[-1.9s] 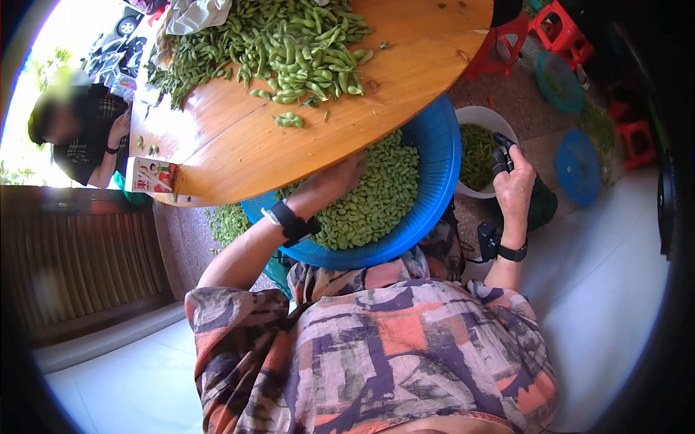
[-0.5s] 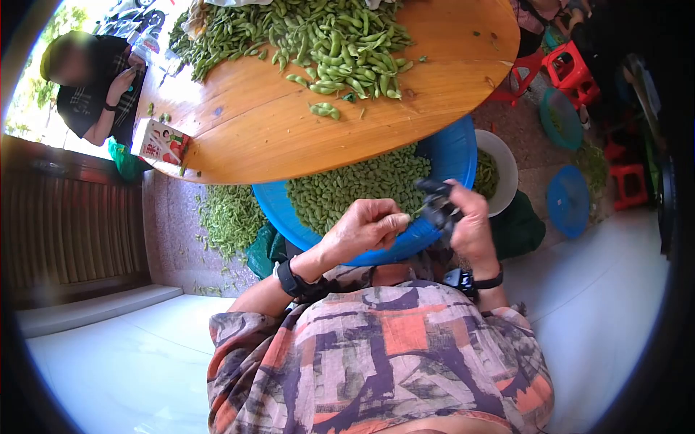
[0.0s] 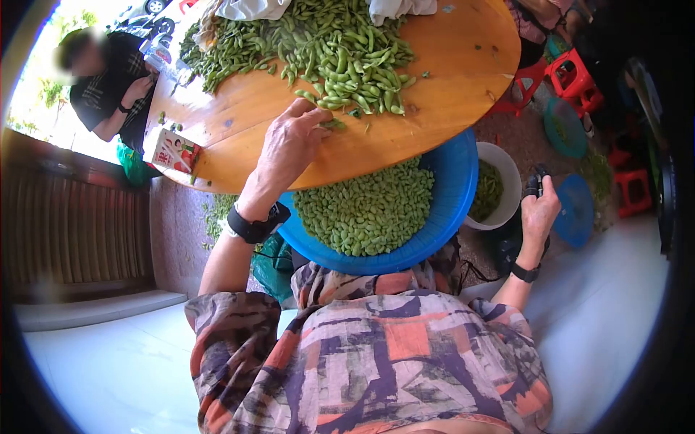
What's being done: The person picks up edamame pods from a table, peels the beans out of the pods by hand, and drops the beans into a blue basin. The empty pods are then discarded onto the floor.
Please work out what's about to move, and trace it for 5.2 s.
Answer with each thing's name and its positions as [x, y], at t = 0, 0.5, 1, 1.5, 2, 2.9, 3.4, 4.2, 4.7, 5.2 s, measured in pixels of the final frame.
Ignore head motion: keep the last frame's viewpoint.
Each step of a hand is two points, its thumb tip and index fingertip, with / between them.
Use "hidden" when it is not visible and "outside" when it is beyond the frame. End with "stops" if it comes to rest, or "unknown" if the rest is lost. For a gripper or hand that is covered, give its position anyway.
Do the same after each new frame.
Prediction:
green edamame pod: [327, 125] [386, 172] [401, 193] [396, 199] [391, 194] [493, 166] hidden hidden hidden hidden
green edamame pod: [339, 125] [339, 125] [339, 125] [339, 125] [339, 125] [339, 125] [359, 134] [404, 201] [397, 193] [396, 189]
left hand: [322, 128]/[325, 116] [378, 179]/[380, 173] [395, 194]/[395, 196] [397, 207]/[392, 201] [394, 196]/[400, 205] [378, 225]/[389, 217] [354, 142]/[360, 132] [395, 196]/[399, 199] [399, 195]/[395, 203] [392, 187]/[402, 191]
right hand: [536, 183]/[539, 167] [413, 191]/[401, 169] [420, 196]/[404, 187] [410, 210]/[397, 201] [409, 211]/[404, 198] [511, 193]/[507, 177] [468, 181]/[461, 159] [427, 198]/[409, 198] [419, 206]/[415, 197] [415, 204]/[411, 193]

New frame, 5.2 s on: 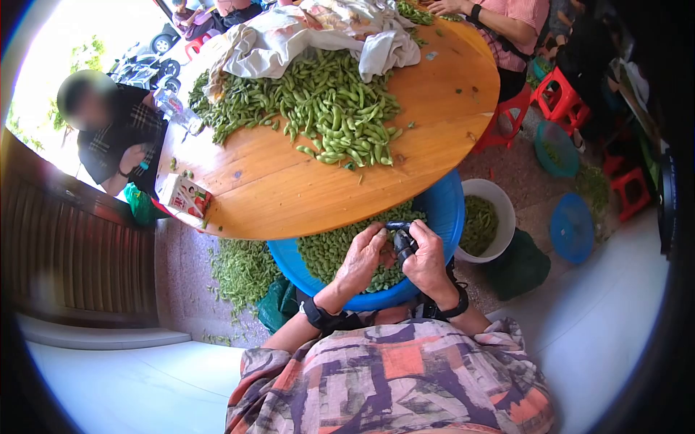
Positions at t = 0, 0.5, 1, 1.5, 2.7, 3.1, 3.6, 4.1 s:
green edamame pod: [389, 231] [387, 232] [382, 232] [476, 198] hidden hidden hidden hidden
green edamame pod: [307, 151] [307, 151] [307, 151] [307, 151] [395, 233] [395, 246] [391, 240] [387, 237]
left hand: [384, 230]/[394, 233] [381, 232]/[393, 230] [377, 232]/[384, 222] [381, 269]/[389, 266] [390, 237]/[390, 237] [384, 242]/[392, 246] [384, 239]/[387, 251] [387, 235]/[388, 244]
right hand: [406, 243]/[401, 234] [402, 244]/[398, 236] [398, 242]/[395, 231] [488, 212]/[485, 213] [413, 242]/[402, 244] [418, 237]/[396, 241] [412, 253]/[401, 251] [404, 253]/[400, 243]

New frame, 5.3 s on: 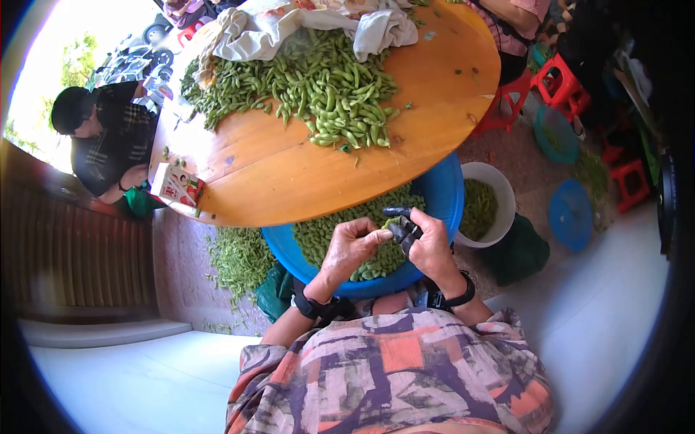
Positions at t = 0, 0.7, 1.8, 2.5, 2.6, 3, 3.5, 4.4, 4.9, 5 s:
green edamame pod: [390, 224] [463, 179] hidden hidden hidden hidden hidden hidden hidden hidden
green edamame pod: [323, 141] [323, 141] [382, 205] [388, 224] [386, 222] [384, 220] [421, 210] hidden hidden hidden
blue plastic basin of shelled beans: [364, 219] [364, 219] [364, 219] [364, 219] [364, 219] [364, 219] [364, 219] [382, 220] [374, 217] [369, 219]
left hand: [389, 233]/[379, 242] [374, 261]/[384, 251] [379, 208]/[379, 210] [390, 233]/[385, 233] [384, 227]/[381, 234] [382, 220]/[386, 233] [383, 231]/[395, 225] [410, 280]/[420, 252] stops
right hand: [396, 229]/[390, 213] [472, 183]/[473, 185] [403, 213]/[384, 199] [404, 227]/[393, 229] [405, 228]/[393, 228] [407, 234]/[394, 219] [447, 203]/[428, 210] [448, 257]/[439, 239] [413, 258]/[410, 255] [413, 261]/[408, 258]

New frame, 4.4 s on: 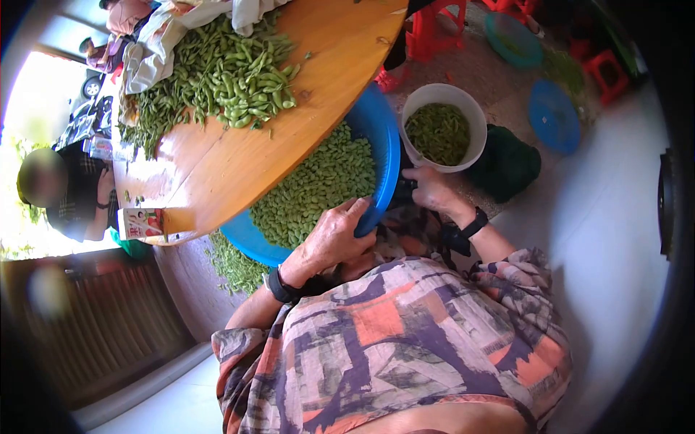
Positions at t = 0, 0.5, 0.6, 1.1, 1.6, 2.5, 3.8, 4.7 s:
green edamame pod: [241, 123] [241, 123] [241, 123] [241, 123] [238, 121] [297, 183] [312, 198] [310, 187]
blue plastic basin of shelled beans: [311, 182] [299, 184] [296, 187] [277, 196] stops
left hand: [371, 233]/[372, 201] [371, 233]/[371, 205] [371, 234]/[370, 206] [365, 233]/[364, 209] [234, 134]/[236, 120] [300, 196]/[288, 193] [308, 200]/[305, 199] [312, 192]/[315, 182]
right hand: [414, 194]/[400, 178] [378, 206]/[374, 203] [378, 209]/[373, 207] [435, 145]/[427, 136] [368, 168]/[345, 146] [316, 179]/[311, 194] [340, 200]/[331, 194] [332, 187]/[318, 175]

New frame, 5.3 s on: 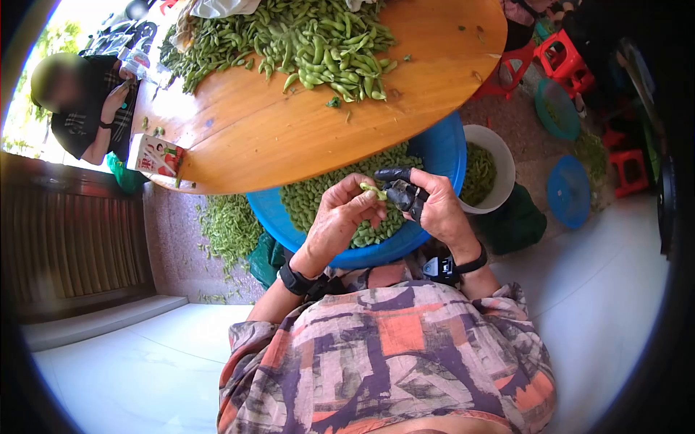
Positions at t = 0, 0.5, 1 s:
right hand: [408, 202]/[385, 177] [388, 197]/[375, 177] [393, 203]/[373, 177]

